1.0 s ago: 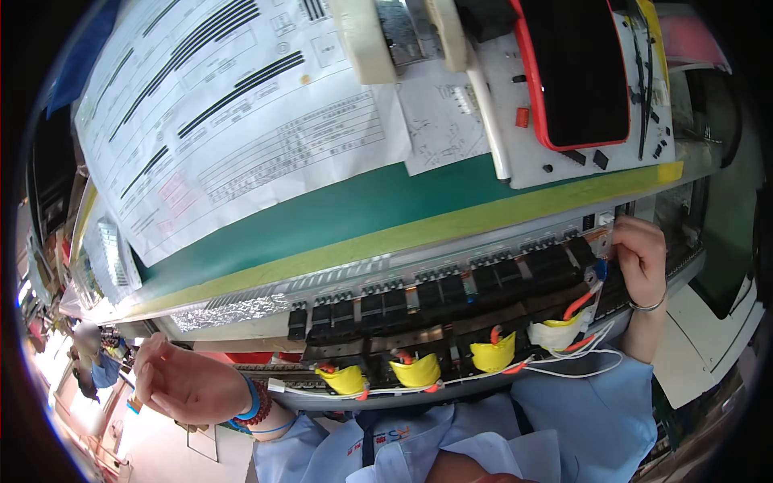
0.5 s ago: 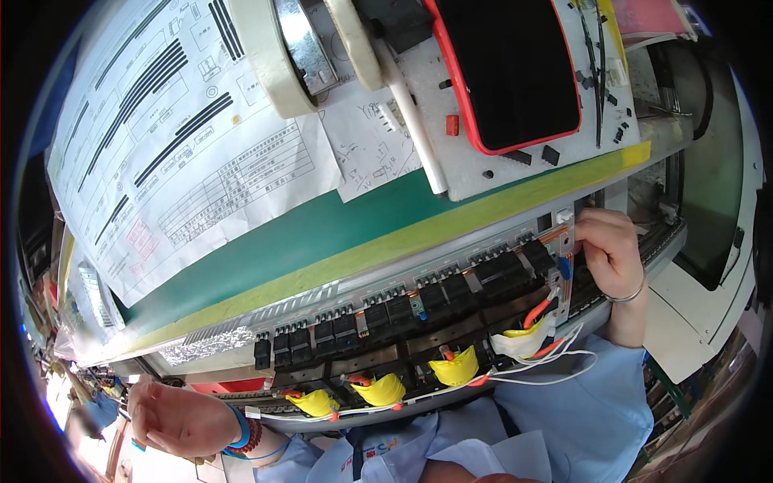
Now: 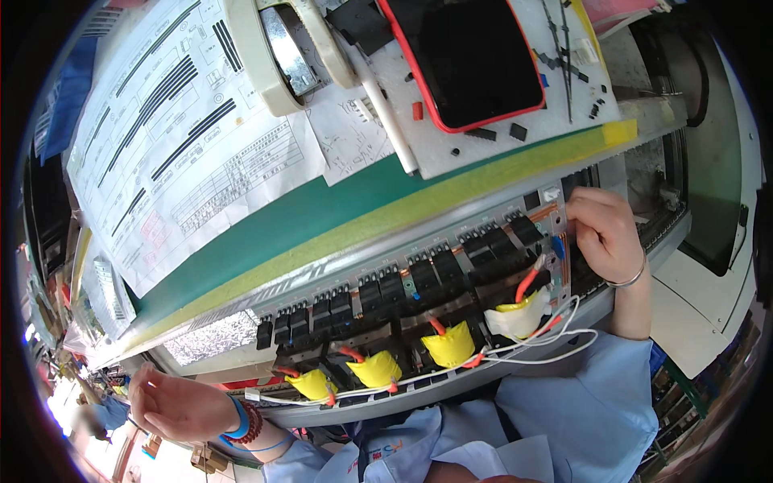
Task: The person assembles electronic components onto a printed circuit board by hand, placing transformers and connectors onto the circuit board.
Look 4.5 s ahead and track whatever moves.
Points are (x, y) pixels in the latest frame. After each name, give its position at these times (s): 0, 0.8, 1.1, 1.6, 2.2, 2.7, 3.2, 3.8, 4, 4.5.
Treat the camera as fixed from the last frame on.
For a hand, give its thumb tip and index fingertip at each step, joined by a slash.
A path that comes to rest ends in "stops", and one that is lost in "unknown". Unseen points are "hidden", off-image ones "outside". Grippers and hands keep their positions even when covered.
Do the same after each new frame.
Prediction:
circuit board with yellow transformers: (413, 312) (429, 284) (449, 294) (451, 307) (439, 287) (423, 285) (429, 291) (424, 284) (426, 276) (428, 248)
left hand: (147, 417)/(134, 385) (149, 402)/(143, 375) (173, 430)/(166, 405) (154, 389)/(147, 393) (128, 348)/(137, 350) (122, 336)/(130, 337) (117, 331)/(128, 331) (124, 330)/(132, 330) (125, 328)/(134, 330) (128, 319)/(136, 317)
right hand: (581, 227)/(573, 219) (588, 202)/(583, 196) (600, 202)/(593, 197) (603, 207)/(600, 203) (573, 214)/(571, 206) (555, 218)/(569, 215) (575, 202)/(567, 214) (578, 193)/(570, 204) (590, 183)/(573, 198) (576, 224)/(575, 225)

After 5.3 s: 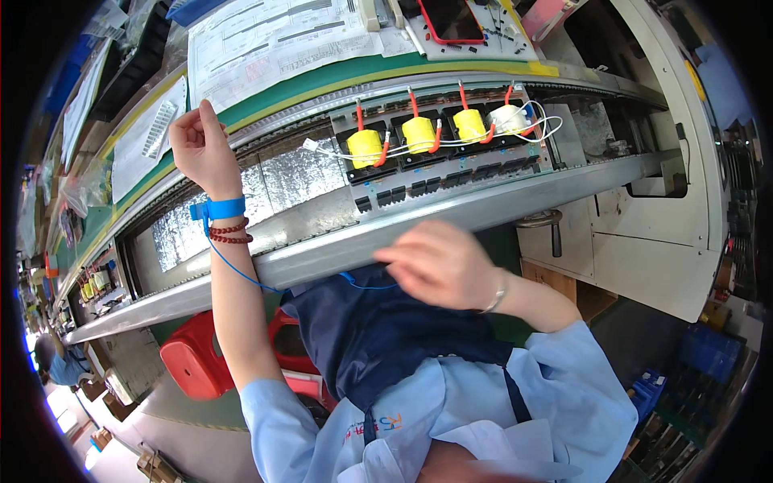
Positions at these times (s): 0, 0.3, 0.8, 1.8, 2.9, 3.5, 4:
circuit board with yellow transformers: (441, 147) (441, 147) (441, 147) (561, 124) (604, 121) (633, 121) (647, 118)
left hand: (203, 108)/(202, 117) (189, 113)/(192, 122) (193, 112)/(196, 121) (182, 120)/(187, 130) (181, 121)/(186, 131) (186, 120)/(189, 131) (198, 111)/(200, 120)
right hand: (398, 266)/(385, 249) (299, 282)/(286, 232) (307, 250)/(317, 192) (449, 163)/(474, 137) (551, 128)/(556, 129) (599, 122)/(601, 119) (558, 61)/(561, 49)

